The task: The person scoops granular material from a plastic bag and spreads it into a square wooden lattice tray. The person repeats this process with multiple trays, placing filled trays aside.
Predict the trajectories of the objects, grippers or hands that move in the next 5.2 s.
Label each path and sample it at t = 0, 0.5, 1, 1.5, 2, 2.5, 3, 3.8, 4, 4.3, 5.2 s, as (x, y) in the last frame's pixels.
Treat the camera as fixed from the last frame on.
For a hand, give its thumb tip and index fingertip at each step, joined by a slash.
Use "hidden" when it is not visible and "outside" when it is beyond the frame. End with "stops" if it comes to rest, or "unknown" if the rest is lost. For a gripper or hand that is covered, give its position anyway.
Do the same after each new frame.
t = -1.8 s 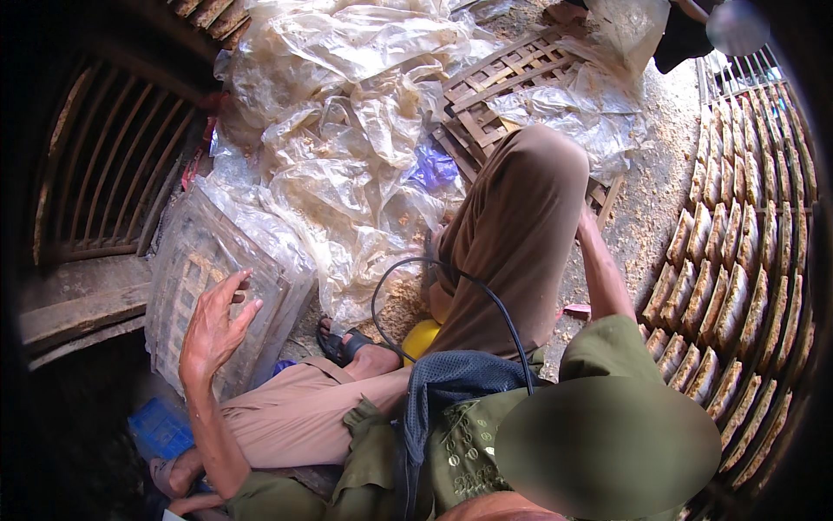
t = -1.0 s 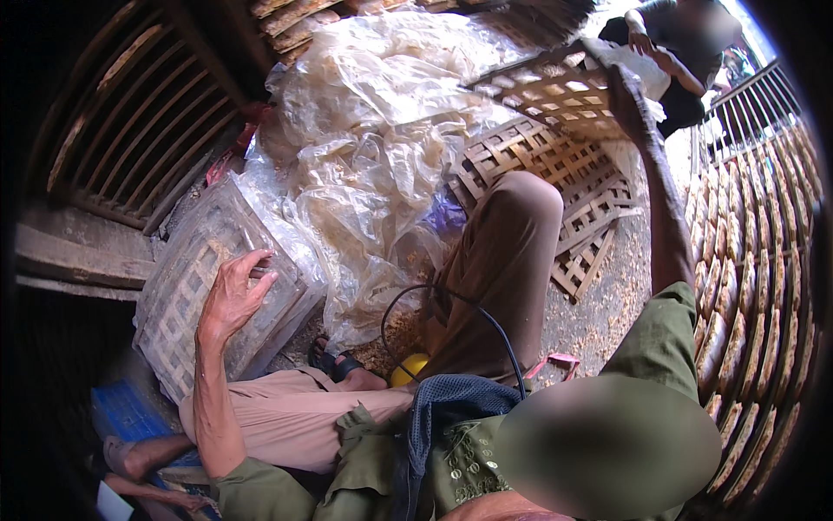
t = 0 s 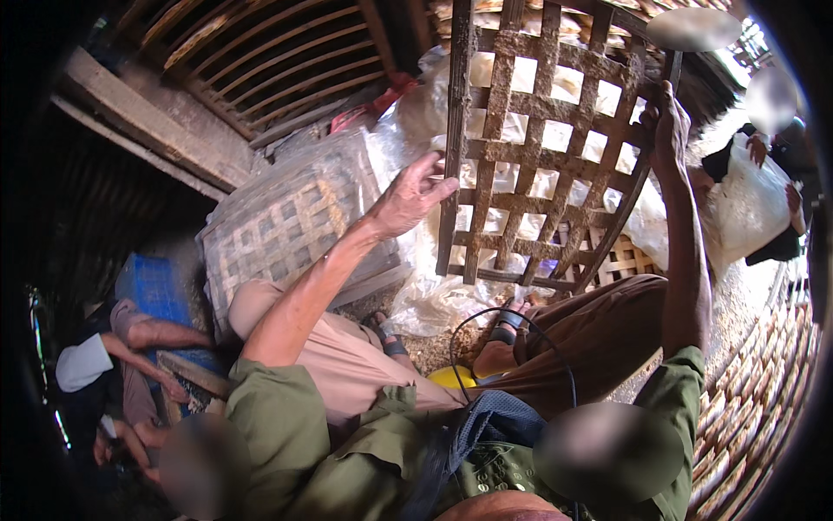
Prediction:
square wooden lattice tray: (553, 141) (513, 148) (493, 173) (515, 191) (517, 186) (477, 159) (504, 186) (489, 179) (491, 176) (496, 178) (481, 160)
left hand: (459, 178)/(455, 163) (416, 155)/(431, 167) (414, 167)/(426, 186) (442, 188)/(448, 203) (443, 179)/(447, 195) (395, 157)/(409, 177) (425, 175)/(437, 190) (414, 171)/(426, 190) (418, 171)/(426, 191) (411, 172)/(423, 194) (385, 154)/(405, 170)
right hand: (669, 81)/(652, 89) (613, 84)/(598, 93) (467, 117)/(469, 66) (482, 122)/(477, 111) (500, 101)/(491, 91) (516, 126)/(530, 114) (462, 171)/(469, 128) (509, 128)/(516, 138) (496, 113)/(508, 110) (570, 56)/(575, 52) (556, 92)/(554, 81)

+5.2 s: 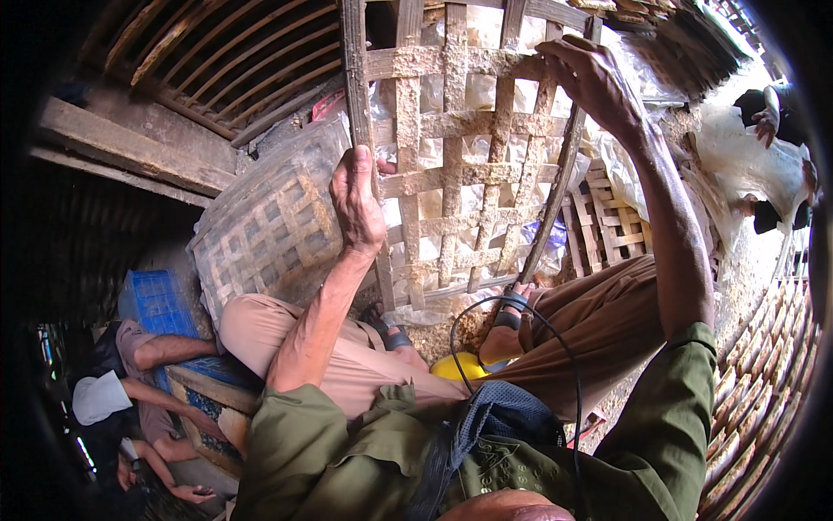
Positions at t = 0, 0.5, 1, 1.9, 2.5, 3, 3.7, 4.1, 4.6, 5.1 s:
square wooden lattice tray: (469, 143) (448, 130) (456, 136) (458, 147) (466, 150) (473, 133) (439, 134) (465, 144) (459, 149) (459, 147)
left hand: (360, 146)/(386, 160) (338, 147)/(369, 160) (340, 144)/(370, 157) (337, 139)/(352, 134) (324, 177)/(371, 165) (396, 165)/(392, 162) (329, 142)/(356, 140) (347, 145)/(386, 139) (335, 141)/(373, 137) (342, 139)/(372, 128)
right hand: (549, 62)/(545, 50) (478, 121)/(484, 91) (493, 109)/(489, 89) (549, 55)/(560, 77) (557, 56)/(564, 72) (562, 51)/(573, 73) (438, 175)/(403, 146) (425, 206)/(396, 189) (433, 227)/(419, 229) (426, 191)/(402, 173)

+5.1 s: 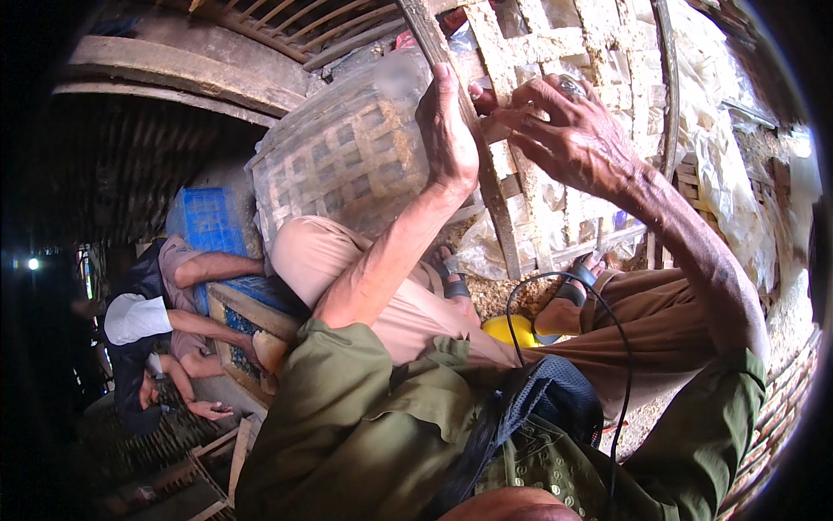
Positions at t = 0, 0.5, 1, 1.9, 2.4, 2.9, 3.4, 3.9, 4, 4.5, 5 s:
square wooden lattice tray: (566, 102) (566, 124) (606, 111) (597, 122) (604, 120) (611, 124) (615, 137) (596, 116) (604, 117) (621, 114) (638, 63)
left hand: (434, 69)/(467, 63) (449, 72)/(467, 76) (526, 131)/(520, 127) (498, 114)/(474, 107) (508, 122)/(497, 114) (484, 110)/(517, 114) (482, 118)/(523, 144) (494, 127)/(477, 134) (498, 116)/(483, 122) (525, 128)/(511, 121) (517, 131)/(509, 143)
right hand: (521, 142)/(500, 117) (663, 22)/(658, 49) (707, 16)/(695, 32) (705, 22)/(689, 30) (729, 38)/(713, 48) (727, 34)/(712, 43) (730, 45)/(719, 54) (718, 28)/(703, 38) (731, 34)/(717, 46) (734, 37)/(725, 46) (741, 38)/(733, 48)

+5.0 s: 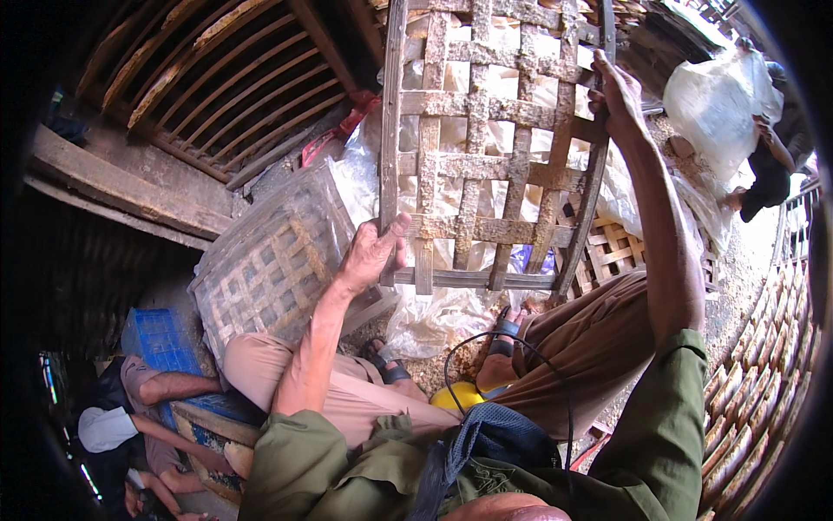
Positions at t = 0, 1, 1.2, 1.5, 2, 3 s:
square wooden lattice tray: (497, 128) (469, 122) (485, 117) (478, 113) (486, 122) (490, 124)
left hand: (404, 223)/(402, 234) (381, 228)/(378, 225) (394, 220)/(390, 217) (385, 221)/(382, 217) (391, 226)/(388, 223) (390, 224)/(388, 223)
right hand: (597, 52)/(592, 67) (506, 76)/(577, 39) (531, 72)/(601, 37) (584, 35)/(592, 44) (593, 57)/(597, 60) (580, 65)/(587, 64)

